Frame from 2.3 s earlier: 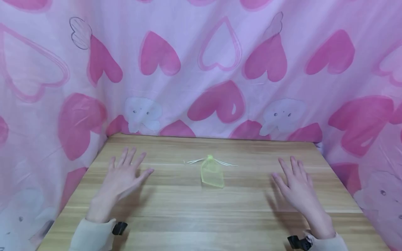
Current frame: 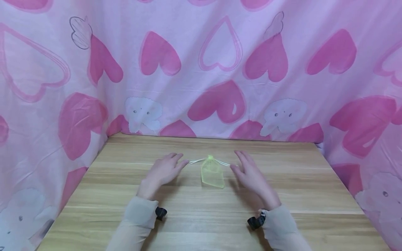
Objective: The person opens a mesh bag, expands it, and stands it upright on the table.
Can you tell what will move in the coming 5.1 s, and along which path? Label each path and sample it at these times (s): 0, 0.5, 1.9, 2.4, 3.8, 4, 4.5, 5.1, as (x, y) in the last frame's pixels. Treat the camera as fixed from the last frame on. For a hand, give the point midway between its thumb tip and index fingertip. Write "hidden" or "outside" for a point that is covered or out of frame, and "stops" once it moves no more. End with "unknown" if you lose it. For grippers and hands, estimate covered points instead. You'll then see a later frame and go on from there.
yellow mesh drawstring bag: (212, 174) (212, 174) (215, 171) (221, 167) (217, 158) (216, 158) (217, 159) (219, 151)
left hand: (185, 158) (200, 160) (211, 156) (217, 152) (207, 146) (205, 141) (211, 146) (219, 147)
right hand: (234, 157) (224, 155) (215, 151) (220, 150) (228, 149) (228, 148) (222, 148) (220, 148)

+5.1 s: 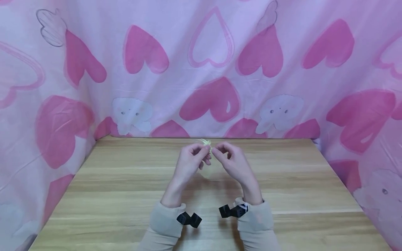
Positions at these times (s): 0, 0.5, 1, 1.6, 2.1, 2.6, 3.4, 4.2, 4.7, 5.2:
yellow mesh drawstring bag: (210, 155) (214, 154) (212, 151) (207, 146) (212, 145) (210, 141) (209, 148) (207, 148) (215, 162) (211, 176)
left hand: (211, 150) (209, 154) (204, 153) (208, 153) (202, 151) (209, 151) (203, 149) (202, 145) (209, 157) (203, 162)
right hand: (212, 151) (222, 149) (223, 147) (216, 149) (229, 148) (219, 147) (216, 145) (208, 158) (221, 161) (221, 161)

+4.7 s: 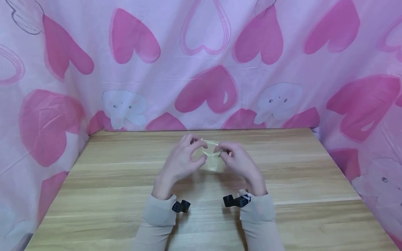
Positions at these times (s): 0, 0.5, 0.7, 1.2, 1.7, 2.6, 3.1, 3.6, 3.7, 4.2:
yellow mesh drawstring bag: (212, 156) (209, 172) (205, 174) (201, 170) (204, 167) (207, 172) (208, 169) (211, 169) stops
left hand: (206, 152) (200, 157) (199, 156) (197, 154) (200, 156) (201, 158) (206, 156) (207, 158) (206, 158) (206, 155)

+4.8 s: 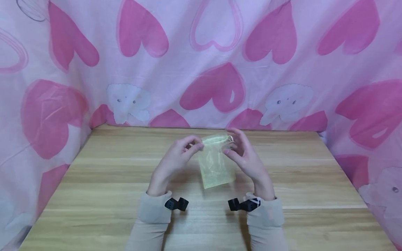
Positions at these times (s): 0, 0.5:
yellow mesh drawstring bag: (216, 162) (210, 148)
left hand: (203, 147) (190, 135)
right hand: (226, 141) (226, 153)

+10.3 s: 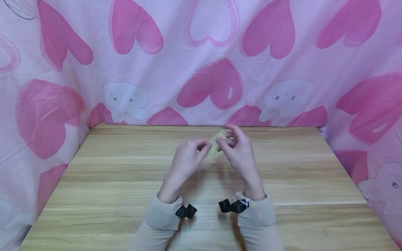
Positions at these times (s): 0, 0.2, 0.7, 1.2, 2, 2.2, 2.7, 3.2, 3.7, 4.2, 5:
left hand: (212, 147) (211, 148) (207, 139) (204, 141) (204, 140) (204, 139) (204, 139) (203, 140) (203, 139) (203, 137) (206, 135)
right hand: (219, 133) (217, 138) (221, 139) (220, 141) (216, 136) (218, 137) (218, 137) (218, 137) (221, 136) (217, 135) (217, 136)

